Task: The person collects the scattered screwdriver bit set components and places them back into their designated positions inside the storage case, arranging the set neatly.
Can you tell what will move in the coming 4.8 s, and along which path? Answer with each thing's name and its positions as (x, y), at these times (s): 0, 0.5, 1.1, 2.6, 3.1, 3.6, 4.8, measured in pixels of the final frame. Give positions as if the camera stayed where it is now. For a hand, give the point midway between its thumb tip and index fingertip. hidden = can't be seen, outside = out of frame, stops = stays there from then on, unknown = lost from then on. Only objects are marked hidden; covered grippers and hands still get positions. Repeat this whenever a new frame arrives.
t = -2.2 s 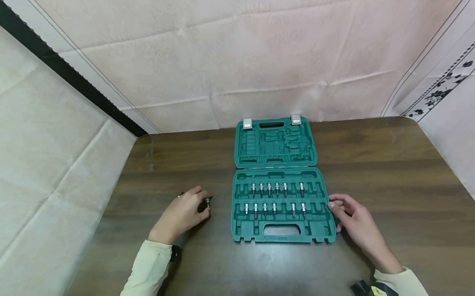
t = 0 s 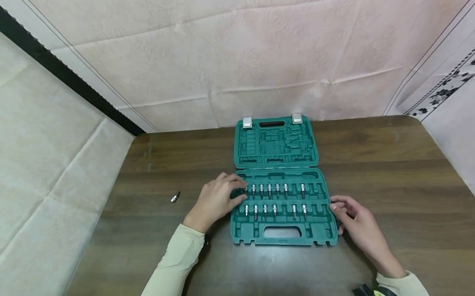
chrome socket screwdriver bit: (175, 197) (175, 197) (175, 197) (183, 203) (191, 209) (191, 208) (202, 206)
left hand: (245, 192) (245, 193) (227, 193) (183, 206) (190, 210) (191, 210) (203, 208)

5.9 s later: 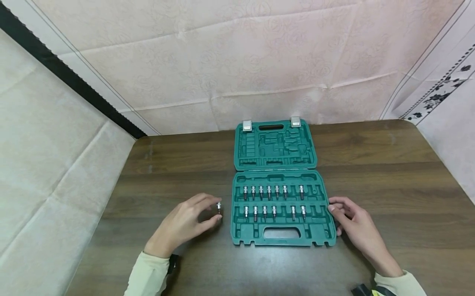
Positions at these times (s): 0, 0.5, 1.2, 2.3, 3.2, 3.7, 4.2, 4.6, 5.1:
chrome socket screwdriver bit: (219, 207) (226, 208) (236, 210) (237, 210) (237, 212) (236, 217) stops
left hand: (218, 210) (226, 210) (236, 213) (237, 214) (237, 216) (234, 202) (230, 162) (229, 145) (234, 141)
right hand: (327, 202) (327, 202) (326, 203) (326, 202) (327, 202) (325, 190) (317, 156) (314, 137) (307, 133)

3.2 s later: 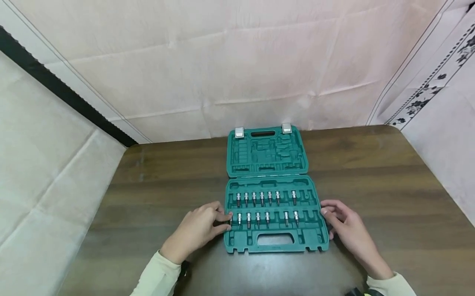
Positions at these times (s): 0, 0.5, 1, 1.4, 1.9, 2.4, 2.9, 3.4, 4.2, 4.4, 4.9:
green plastic tool case: (271, 187) (271, 187) (271, 187) (271, 187) (271, 187) (272, 188) (270, 187) (267, 178) (267, 169) stops
left hand: (230, 222) (228, 209) (222, 168) (221, 151) (226, 147) (229, 149) (226, 145) (222, 136) (220, 132) (219, 132) (218, 138)
right hand: (319, 206) (316, 194) (308, 161) (305, 142) (298, 138) (297, 137) (297, 130) (299, 121) (306, 118) (308, 118) (310, 124)

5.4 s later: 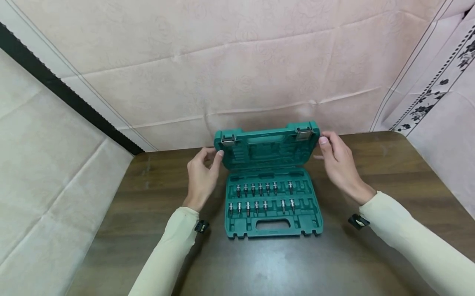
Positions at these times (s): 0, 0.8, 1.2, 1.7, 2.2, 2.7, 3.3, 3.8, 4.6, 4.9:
green plastic tool case: (269, 180) (271, 190) (272, 195) stops
left hand: (220, 152) (215, 163) (219, 176) (220, 186) (227, 201) (236, 222) (235, 234) (237, 240) (239, 246) (237, 244)
right hand: (316, 138) (320, 153) (318, 168) (319, 178) (322, 196) (322, 205) (320, 216) (318, 222) (318, 226) (316, 227)

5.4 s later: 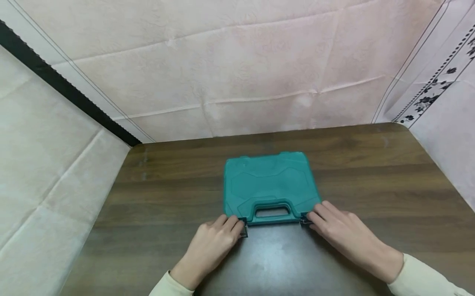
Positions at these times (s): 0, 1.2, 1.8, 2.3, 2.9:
left hand: (236, 229) (242, 211) stops
right hand: (308, 223) (302, 209) stops

